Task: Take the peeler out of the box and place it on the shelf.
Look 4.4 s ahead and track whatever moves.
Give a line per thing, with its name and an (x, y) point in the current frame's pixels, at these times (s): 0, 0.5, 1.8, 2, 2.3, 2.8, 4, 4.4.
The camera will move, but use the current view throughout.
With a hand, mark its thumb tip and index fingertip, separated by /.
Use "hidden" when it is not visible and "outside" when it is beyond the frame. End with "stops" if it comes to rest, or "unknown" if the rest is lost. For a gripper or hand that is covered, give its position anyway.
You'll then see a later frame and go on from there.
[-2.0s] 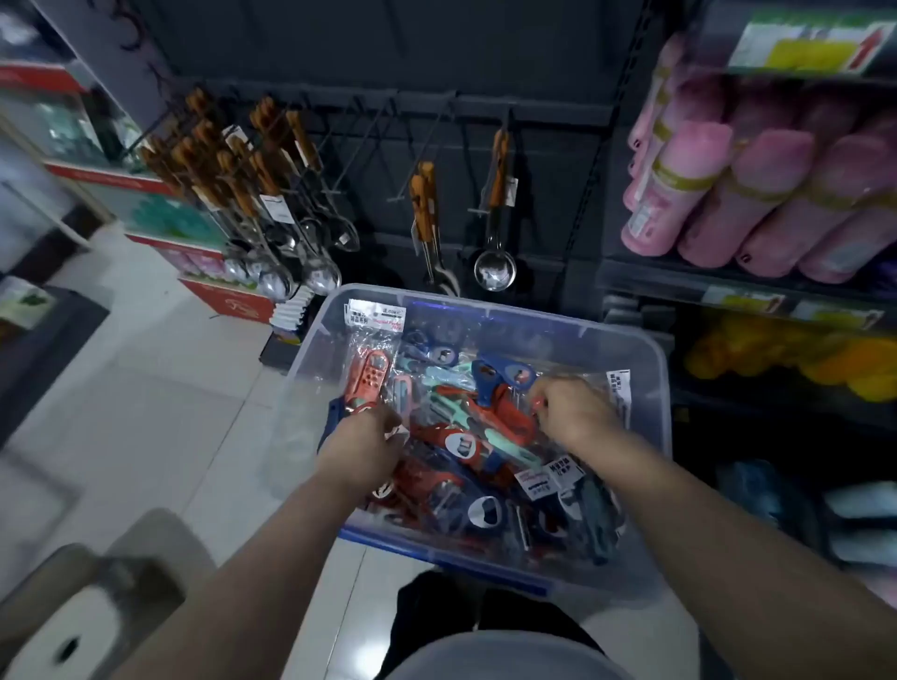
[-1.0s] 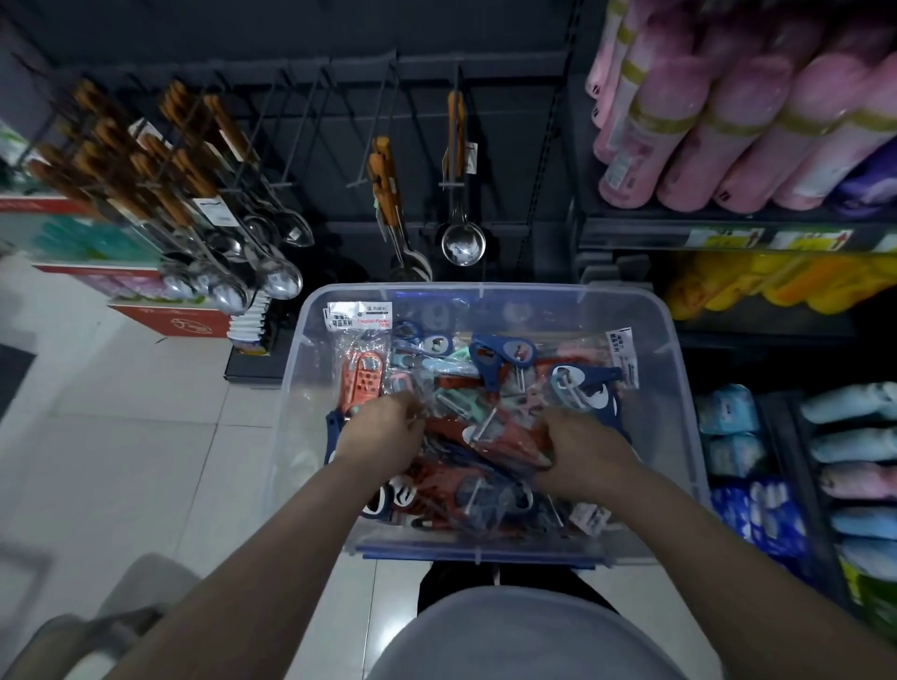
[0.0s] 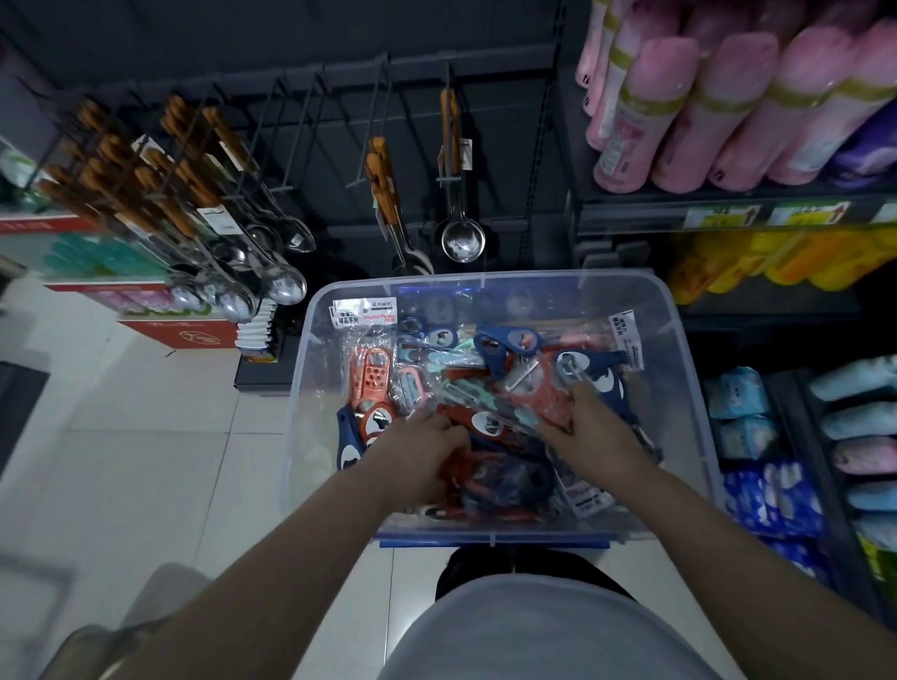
bunch of bagged orange peelers: (541, 394) (574, 378) (451, 351) (414, 339) (370, 345) (446, 323) hidden hidden
bunch of bagged orange peelers: (460, 468) (400, 373) (322, 337) (312, 336) (299, 333) (379, 338) hidden hidden
left hand: (443, 480)/(463, 443) (407, 378)/(391, 380) (325, 351)/(311, 350) (316, 353)/(304, 354) (305, 348)/(296, 347) (378, 347)/(367, 324) unknown
right hand: (530, 419)/(560, 401) (572, 400)/(586, 394) (458, 362)/(466, 355) (419, 352)/(426, 341) (367, 350)/(368, 347) (458, 326)/(465, 267) unknown

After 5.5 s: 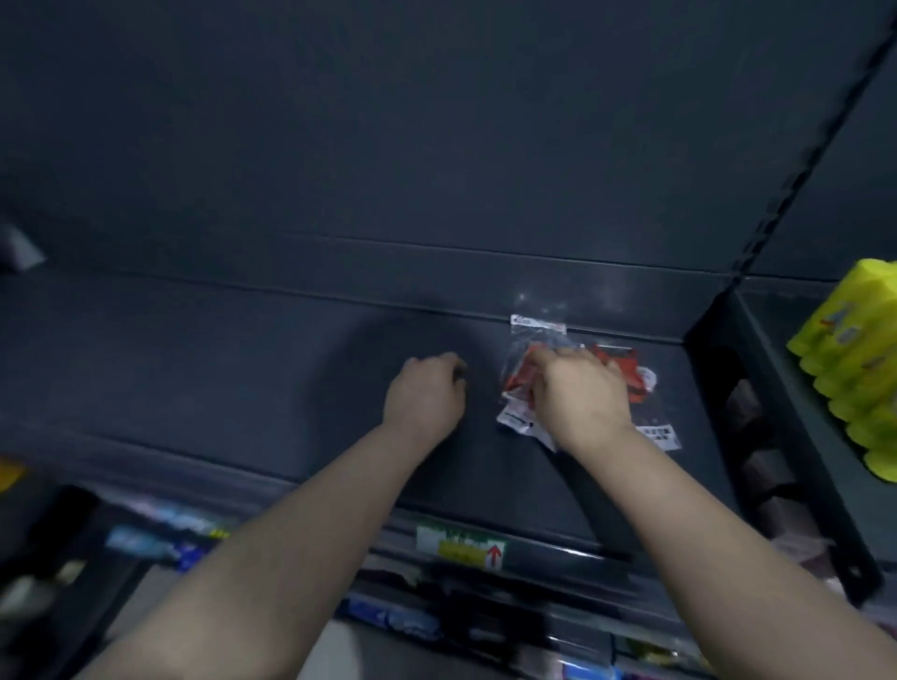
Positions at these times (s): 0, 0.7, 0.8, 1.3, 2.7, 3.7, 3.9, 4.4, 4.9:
left hand: (456, 378)/(459, 365) outside outside unknown
right hand: (545, 377)/(532, 358) outside outside outside outside outside outside outside outside

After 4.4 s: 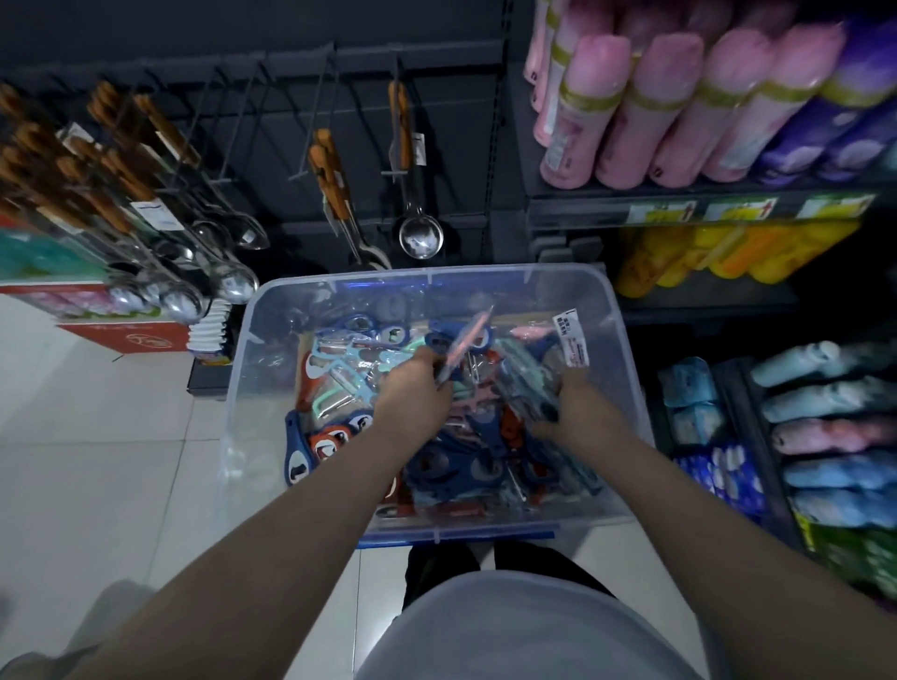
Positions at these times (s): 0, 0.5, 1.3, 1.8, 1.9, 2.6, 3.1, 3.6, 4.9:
bagged pink peelers: (464, 346) (506, 342) (440, 340) (858, 484) outside hidden outside outside hidden
bagged mint green peelers: (526, 379) (560, 304) (530, 326) outside outside hidden hidden hidden hidden
left hand: (445, 377)/(437, 363) (492, 366)/(476, 368) (454, 364)/(460, 371) (860, 507)/(848, 492) outside unknown
right hand: (533, 424)/(561, 385) (566, 349)/(584, 348) (522, 361)/(537, 309) outside outside unknown

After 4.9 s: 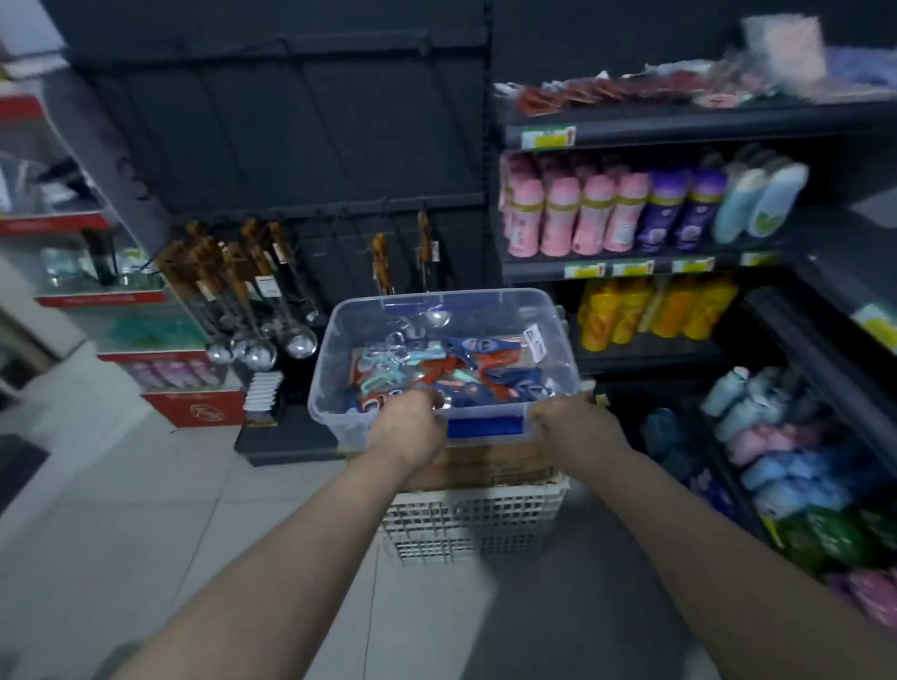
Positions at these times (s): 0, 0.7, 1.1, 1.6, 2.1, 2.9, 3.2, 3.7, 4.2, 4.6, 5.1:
bunch of bagged blue and green peelers: hidden hidden (381, 348) (386, 349) (393, 319) (419, 343) (411, 301) (415, 311) (410, 291) (406, 293) (566, 302)
bunch of bagged blue and pink peelers: hidden (404, 338) (390, 335) (435, 325) (466, 328) (480, 324) (452, 339) (458, 358) (455, 342) (464, 310) (624, 347)
left hand: (434, 412)/(440, 400) (380, 377)/(375, 370) (373, 376)/(370, 378) (385, 376)/(382, 381) (405, 348)/(399, 353) (399, 374)/(394, 369) (401, 335)/(396, 340) (408, 348)/(402, 350) (406, 330)/(402, 331) (418, 320)/(416, 324) (587, 346)/(587, 317)
right hand: (541, 418)/(535, 421) (486, 367)/(474, 370) (423, 347)/(400, 341) (451, 354)/(459, 343) (486, 354)/(493, 349) (496, 353)/(502, 347) (472, 374)/(477, 360) (500, 384)/(491, 373) (472, 384)/(479, 369) (460, 350)/(468, 326) (616, 381)/(684, 350)

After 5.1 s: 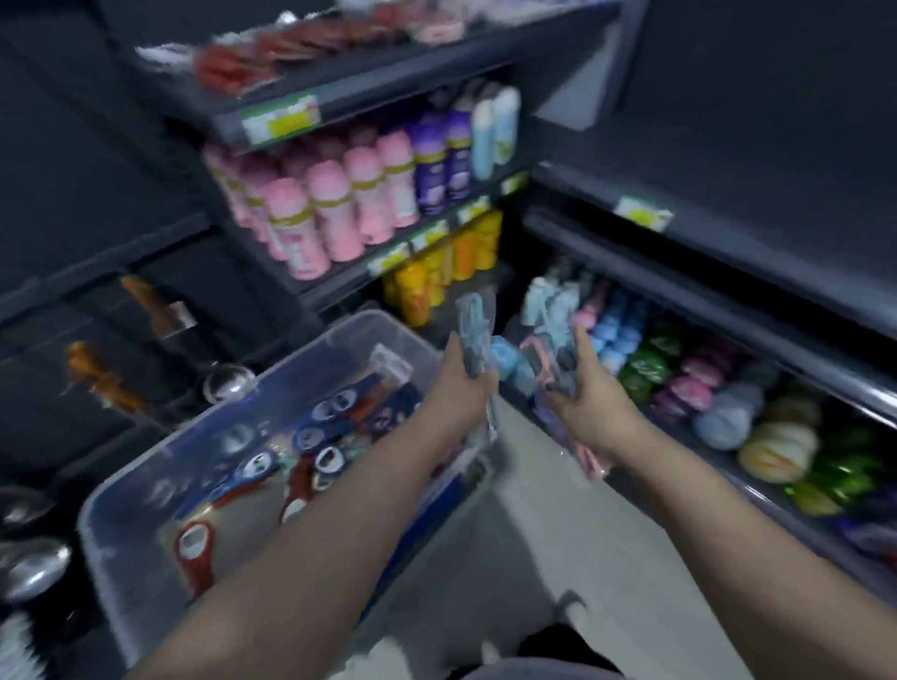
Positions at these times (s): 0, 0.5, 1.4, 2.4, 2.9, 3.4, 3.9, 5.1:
bunch of bagged blue and green peelers: (476, 344) outside outside outside stops
bunch of bagged blue and pink peelers: (556, 358) outside outside outside stops
left hand: (495, 364)/(465, 327) outside outside (863, 314)/(842, 306) (495, 466)/(488, 463) (281, 560)/(283, 558) (368, 539)/(339, 527) (323, 519)/(329, 511)
right hand: (542, 384)/(578, 317) outside outside outside (592, 414)/(582, 411) (422, 444)/(418, 446) (421, 494)/(408, 480) (377, 474)/(385, 478)

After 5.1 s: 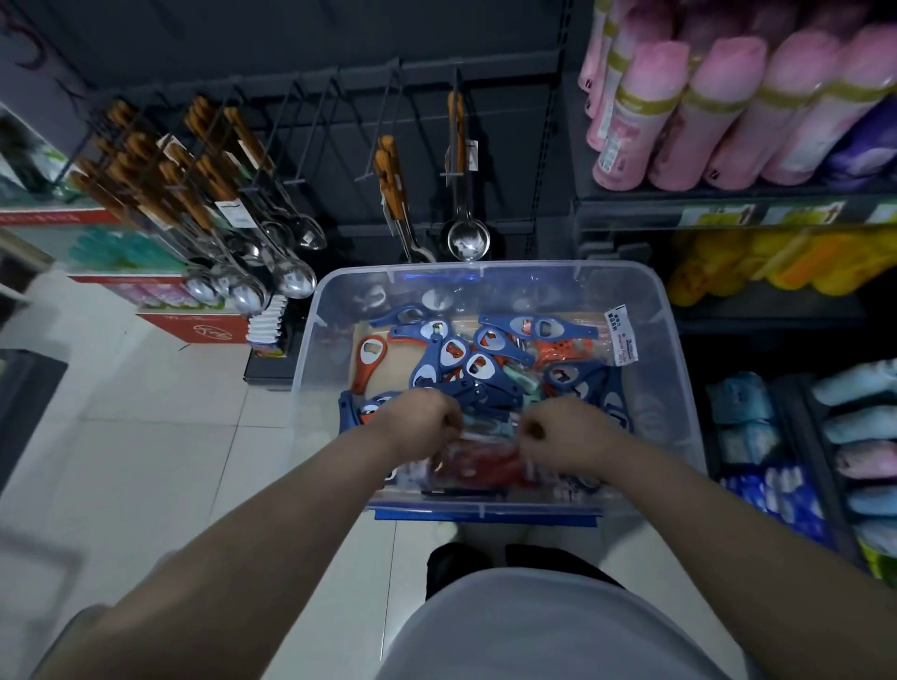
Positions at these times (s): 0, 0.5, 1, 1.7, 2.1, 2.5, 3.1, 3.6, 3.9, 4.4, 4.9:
bagged orange peelers with white labels: (484, 460) (554, 393) (570, 364) (569, 396) (568, 385) (577, 381) (539, 399) outside hidden hidden hidden
bagged orange peelers with white labels: hidden (495, 433) (481, 400) (492, 390) (503, 450) (505, 412) (478, 366) (876, 486) outside hidden hidden
left hand: (454, 426)/(462, 422) (481, 472)/(479, 406) (454, 399)/(452, 401) (473, 394)/(468, 386) (473, 450)/(498, 429) (475, 408)/(489, 379) (473, 377)/(443, 347) (840, 500)/(857, 428) outside unknown
right hand: (522, 435)/(526, 442) (576, 372)/(607, 386) (599, 400)/(602, 378) (572, 400)/(566, 388) (582, 397)/(563, 373) (589, 410)/(576, 320) (547, 407)/(558, 351) outside unknown

